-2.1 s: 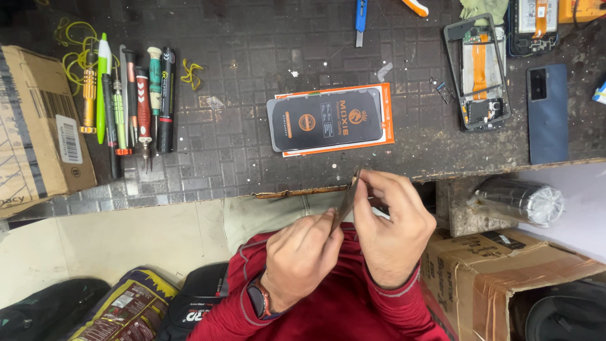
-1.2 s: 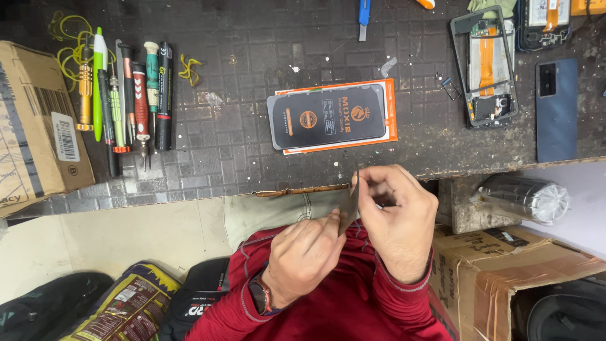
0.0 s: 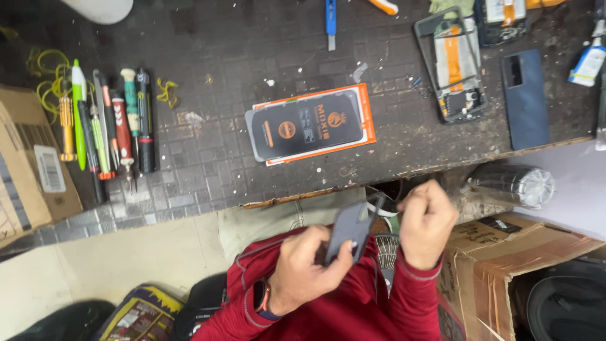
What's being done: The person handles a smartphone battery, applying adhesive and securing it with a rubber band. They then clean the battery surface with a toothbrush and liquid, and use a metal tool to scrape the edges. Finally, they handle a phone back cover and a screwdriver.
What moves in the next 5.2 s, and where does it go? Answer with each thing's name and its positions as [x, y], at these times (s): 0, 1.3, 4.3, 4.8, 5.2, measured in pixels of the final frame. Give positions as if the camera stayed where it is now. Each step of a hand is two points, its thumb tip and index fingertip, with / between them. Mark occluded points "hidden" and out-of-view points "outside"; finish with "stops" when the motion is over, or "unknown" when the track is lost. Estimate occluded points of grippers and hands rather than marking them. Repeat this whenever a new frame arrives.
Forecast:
gold phone back cover: [347, 234] [442, 260] [253, 88] [222, 52] [221, 52]
blue electric screwdriver tool with red cord: hidden hidden hidden [443, 245] [327, 240]
left hand: [349, 245]/[331, 245] [438, 262]/[439, 251] [289, 119]/[220, 72] [309, 92]/[228, 5] [341, 232]/[342, 205]
right hand: [422, 192]/[411, 203] [378, 273]/[384, 270] unknown

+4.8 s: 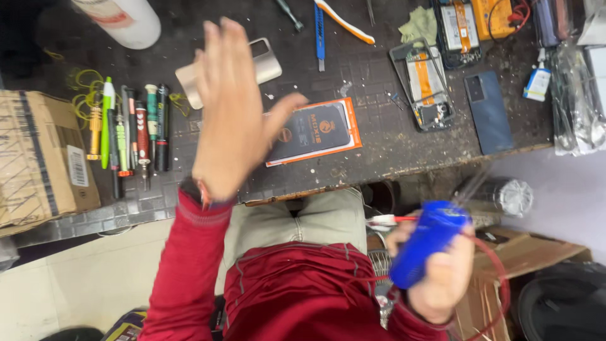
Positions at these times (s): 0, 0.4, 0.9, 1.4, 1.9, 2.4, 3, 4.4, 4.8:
blue electric screwdriver tool with red cord: [428, 242] [321, 241] [297, 272] [308, 273] [310, 261] [312, 264] [319, 270] [316, 309] [330, 324]
blue utility knife: [320, 34] [320, 34] [320, 34] [326, 57] [341, 118] [347, 166] [326, 183] [378, 160] [360, 128]
left hand: [303, 108]/[237, 37] [334, 229]/[335, 208] [307, 237]/[305, 228] [322, 238]/[320, 230] [318, 218]/[317, 214] [296, 206]/[317, 216] [312, 212]/[328, 218] [316, 256]/[330, 271] [334, 265]/[344, 286]
right hand: [441, 260]/[447, 221] [322, 271]/[326, 225] [382, 107]/[356, 95] [328, 62]/[324, 47] [366, 143]/[332, 102] [360, 175]/[351, 161] [338, 192]/[315, 185] [374, 159]/[363, 160] [363, 146]/[348, 138]

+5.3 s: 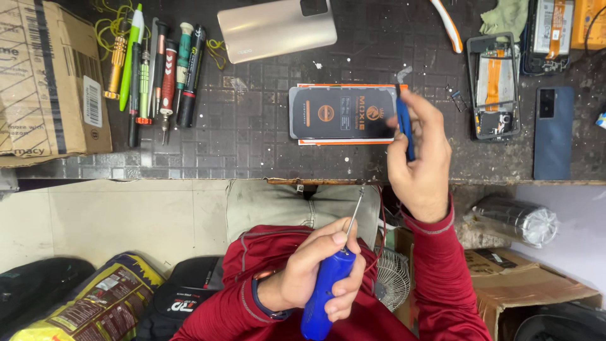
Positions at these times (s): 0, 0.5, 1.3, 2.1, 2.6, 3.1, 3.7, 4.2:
blue electric screwdriver tool with red cord: [328, 293] [327, 286] [324, 293] [320, 306] [297, 305] [270, 303] [280, 289] [327, 282]
blue utility knife: [404, 123] [451, 5] hidden hidden hidden outside stops
left hand: [342, 234]/[354, 249] [339, 224]/[350, 239] [337, 230]/[350, 247] [336, 248]/[343, 270] [285, 313]/[311, 298] [262, 311]/[290, 305] [279, 283]/[296, 279] [365, 267]/[368, 256]
right hand: [400, 137]/[410, 93] [438, 16]/outside [363, 188]/[359, 186] [374, 255]/[398, 244] [331, 215]/[317, 192] [294, 168]/[292, 140] [284, 193]/[286, 193] [390, 260]/[377, 240]

